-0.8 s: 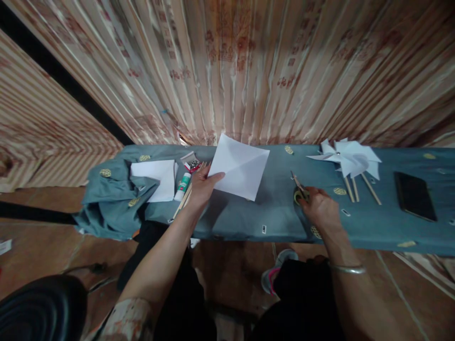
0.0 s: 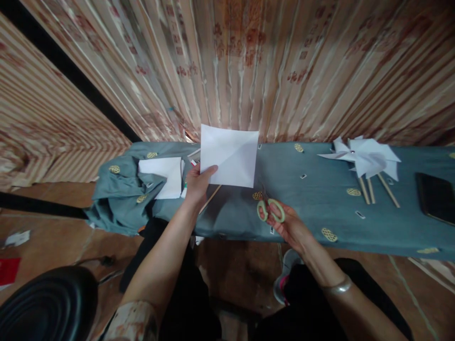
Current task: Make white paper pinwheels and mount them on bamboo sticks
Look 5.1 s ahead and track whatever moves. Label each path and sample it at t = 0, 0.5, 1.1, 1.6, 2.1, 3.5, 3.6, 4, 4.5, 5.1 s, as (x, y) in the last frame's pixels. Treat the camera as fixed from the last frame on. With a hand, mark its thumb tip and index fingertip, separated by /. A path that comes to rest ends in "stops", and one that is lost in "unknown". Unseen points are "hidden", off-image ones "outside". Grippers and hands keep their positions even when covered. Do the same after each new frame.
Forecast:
creased white paper square: (229, 156) (230, 159) (234, 161) (235, 163) (234, 163) (239, 169) (239, 170) (239, 170) (244, 171) (244, 175)
green-handled scissors: (267, 204) (259, 210) stops
left hand: (219, 167)/(214, 162) (219, 170)/(213, 166) (221, 172)/(216, 167) (223, 173)/(218, 166) (221, 172)/(215, 168) (226, 177)/(221, 167) (227, 177)/(222, 167) (227, 177)/(221, 166) (230, 179)/(225, 172) (232, 182)/(228, 174)
right hand: (268, 204)/(261, 203) (259, 218)/(248, 209) (258, 217)/(248, 210) (256, 219)/(248, 212) (255, 219)/(246, 213) (254, 219)/(246, 213) (255, 219)/(246, 213) (253, 219)/(246, 213) (256, 216)/(254, 217) (255, 216)/(254, 216)

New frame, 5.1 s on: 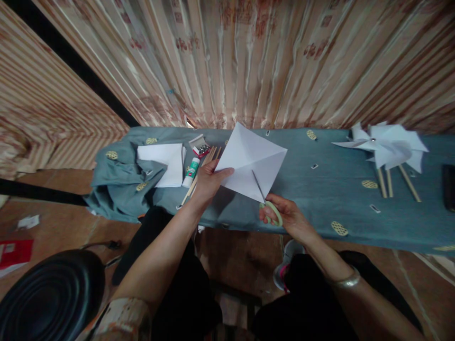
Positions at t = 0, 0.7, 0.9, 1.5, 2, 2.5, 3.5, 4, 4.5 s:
creased white paper square: (250, 163) (251, 164) (251, 164) (252, 165) (244, 162) (262, 195) (249, 159) (233, 148) (237, 150)
green-handled scissors: (264, 201) (265, 201) (265, 201) (265, 202) (318, 187) (296, 189) (276, 185) (256, 209) (255, 206)
left hand: (237, 170)/(232, 162) (238, 171)/(233, 164) (237, 172)/(232, 165) (238, 172)/(234, 163) (230, 170)/(225, 160) (248, 189)/(246, 178) (254, 175)/(246, 170) (240, 160)/(232, 154) (243, 164)/(234, 158)
right hand: (261, 208)/(260, 207) (260, 207)/(261, 213) (261, 207)/(262, 213) (260, 208)/(258, 213) (314, 193)/(300, 187) (283, 201)/(284, 187) (258, 193)/(265, 186) (247, 217)/(245, 213) (246, 215)/(245, 212)

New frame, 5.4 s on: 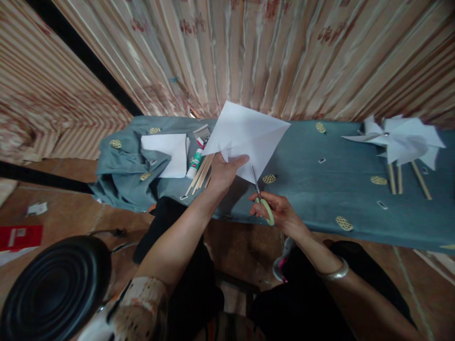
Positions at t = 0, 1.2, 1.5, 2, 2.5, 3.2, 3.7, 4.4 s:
creased white paper square: (245, 141) (245, 141) (245, 143) (251, 146) (253, 146) (258, 151) (259, 154) (261, 155)
green-handled scissors: (260, 198) (260, 196) (261, 195) (262, 194) (262, 194) (265, 193) stops
left hand: (251, 157)/(239, 142) (248, 155)/(240, 148) (250, 160)/(241, 151) (255, 164)/(245, 151) (256, 165)/(247, 154) (259, 170)/(253, 163) (261, 173)/(254, 166) (262, 175)/(255, 171)

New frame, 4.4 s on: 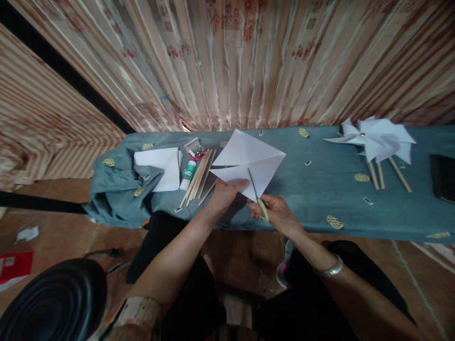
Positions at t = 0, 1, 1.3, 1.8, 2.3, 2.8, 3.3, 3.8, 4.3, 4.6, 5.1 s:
creased white paper square: (248, 164) (233, 155) (242, 166) (263, 183) (254, 166) (227, 148) (234, 150) stops
green-handled scissors: (258, 198) (263, 203) (302, 182) (301, 176) (291, 170) (270, 193) (262, 202) stops
left hand: (250, 182)/(244, 179) (239, 171)/(231, 159) (240, 184)/(235, 173) (250, 187)/(251, 187) (254, 174)/(254, 172) (234, 164)/(224, 151) (238, 166)/(228, 152) stops
right hand: (246, 207)/(247, 207) (255, 212)/(256, 211) (297, 183)/(286, 187) (281, 183)/(286, 178) (270, 173)/(275, 174) (264, 198)/(257, 198) (255, 213)/(250, 213) (255, 211)/(249, 211) (255, 211)/(250, 212) (254, 212)/(251, 213) (250, 216)/(252, 212)

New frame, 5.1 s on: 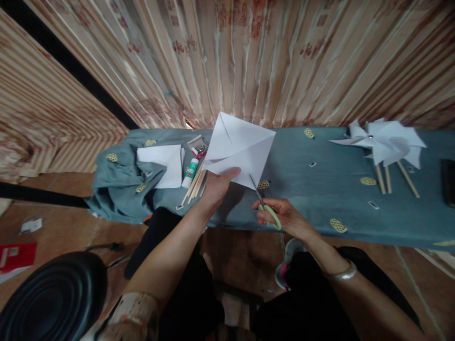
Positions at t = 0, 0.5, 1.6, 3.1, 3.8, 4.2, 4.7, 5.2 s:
creased white paper square: (237, 152) (243, 156) (246, 158) (252, 164) (253, 165) (252, 165) (232, 159) (254, 190)
green-handled scissors: (262, 204) (263, 204) (264, 201) (265, 200) (266, 200) (264, 200) (291, 207) (296, 182)
left hand: (241, 168)/(232, 152) (245, 172)/(233, 152) (247, 175)/(236, 157) (252, 181)/(247, 175) (253, 182)/(248, 175) (252, 181)/(248, 175) (234, 173)/(228, 162) (248, 200)/(244, 187)
right hand: (252, 216)/(254, 212) (253, 215)/(254, 212) (252, 213)/(254, 210) (252, 211)/(256, 210) (253, 208)/(256, 211) (252, 209)/(257, 212) (291, 212)/(276, 212) (278, 193)/(281, 182)

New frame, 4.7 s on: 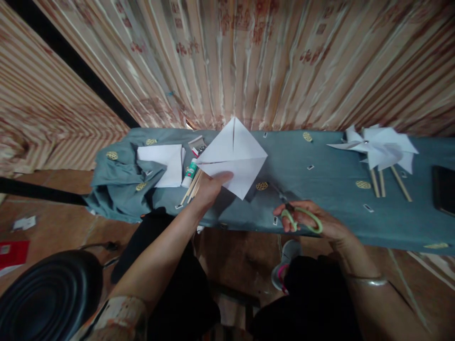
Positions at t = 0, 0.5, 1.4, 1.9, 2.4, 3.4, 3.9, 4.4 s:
creased white paper square: (233, 160) (254, 191) (256, 167) (234, 150) (238, 153) stops
green-handled scissors: (289, 207) (294, 183) (295, 170) (268, 196) (259, 208) stops
left hand: (235, 173)/(229, 163) (248, 200)/(243, 188) (261, 177)/(259, 175) (242, 166)/(233, 155) (246, 169)/(238, 163) (246, 172)/(240, 168) (247, 171)/(240, 167) (246, 170)/(238, 164)
right hand: (290, 213)/(275, 213) (277, 194)/(280, 183) (274, 173)/(281, 169) (262, 199)/(254, 201) (251, 214)/(246, 216) (249, 214)/(246, 215) (248, 216)/(248, 216) (247, 218)/(249, 215)

